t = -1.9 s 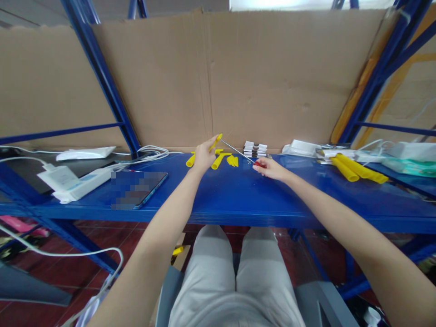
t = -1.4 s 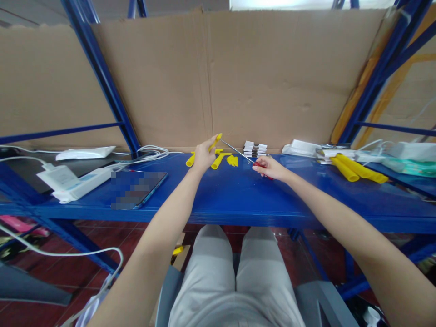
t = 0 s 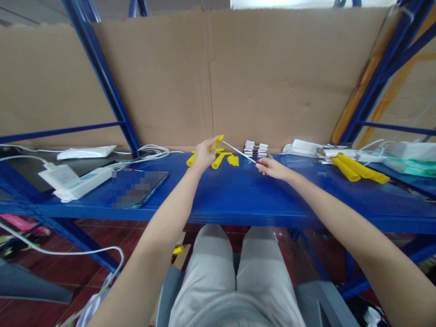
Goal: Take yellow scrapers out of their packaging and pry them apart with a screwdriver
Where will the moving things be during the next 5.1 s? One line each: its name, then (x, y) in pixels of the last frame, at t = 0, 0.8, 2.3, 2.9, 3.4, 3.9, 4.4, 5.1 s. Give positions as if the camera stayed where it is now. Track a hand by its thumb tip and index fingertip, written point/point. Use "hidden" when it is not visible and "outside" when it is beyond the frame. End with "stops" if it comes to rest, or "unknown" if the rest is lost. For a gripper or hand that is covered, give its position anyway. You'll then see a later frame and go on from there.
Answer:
red-handled screwdriver: (249, 159) (250, 159) (249, 159) (250, 159) (250, 160) (254, 164) stops
yellow plastic scraper: (214, 145) (215, 145) (214, 146) (215, 147) (216, 150) (215, 155) stops
left hand: (214, 149)/(221, 136) (214, 149)/(221, 136) (214, 150)/(221, 138) (214, 150)/(221, 139) (216, 153)/(222, 142) (217, 158)/(222, 149) (216, 160)/(222, 150) (217, 162)/(222, 151)
right hand: (252, 166)/(258, 168) (251, 168)/(258, 166) (253, 165)/(259, 169) (254, 166)/(257, 167) (254, 169)/(261, 163) (254, 169)/(260, 170) (253, 172)/(259, 170) (255, 176)/(261, 169)

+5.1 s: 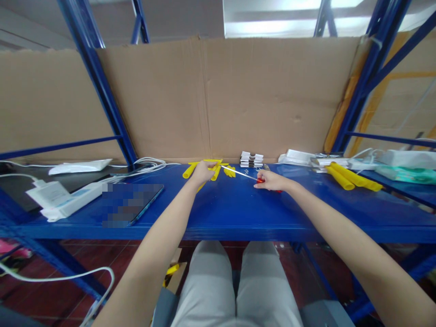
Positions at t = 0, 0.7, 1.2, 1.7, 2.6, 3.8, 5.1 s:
yellow plastic scraper: (210, 170) (210, 171) (212, 178) (218, 179) (224, 177) (220, 172) (220, 178)
left hand: (214, 173)/(218, 163) (213, 173)/(218, 163) (223, 173)/(225, 161) (225, 176)/(230, 165) (231, 176)/(237, 167) (228, 171)/(230, 160) (229, 173)/(233, 161)
right hand: (252, 187)/(257, 180) (254, 186)/(258, 182) (256, 188)/(257, 185) (250, 179)/(249, 178) (234, 170)/(237, 173) (258, 166)/(256, 170) (262, 169)/(261, 171)

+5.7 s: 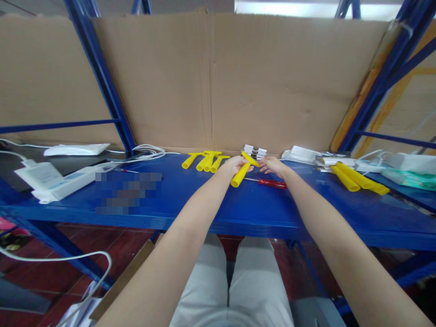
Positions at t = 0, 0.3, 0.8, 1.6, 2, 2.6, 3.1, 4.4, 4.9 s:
yellow plastic scraper: (242, 171) (243, 171) (243, 171) (237, 165) (218, 162) (219, 161) (231, 168) stops
left hand: (248, 164)/(251, 156) (247, 165)/(251, 159) (248, 165)/(251, 162) (242, 159)/(247, 156) (221, 151)/(225, 148) (227, 151)/(228, 140) (234, 168)/(247, 162) (234, 168)/(237, 171) (236, 168)/(242, 169)
right hand: (260, 157)/(257, 162) (261, 160)/(258, 160) (261, 161)/(258, 159) (259, 158)/(257, 158) (250, 160)/(246, 162) (246, 164)/(244, 167) (248, 158)/(247, 161) (249, 162)/(248, 163) (247, 162)/(246, 162)

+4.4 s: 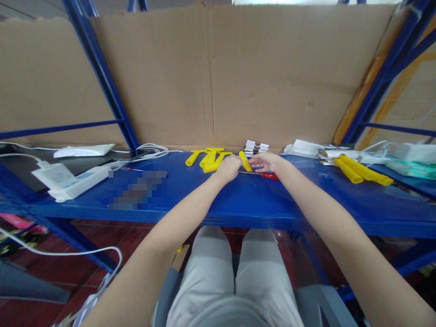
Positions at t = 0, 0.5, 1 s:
left hand: (236, 164)/(239, 166) (238, 164)/(244, 164) (238, 163)/(247, 159)

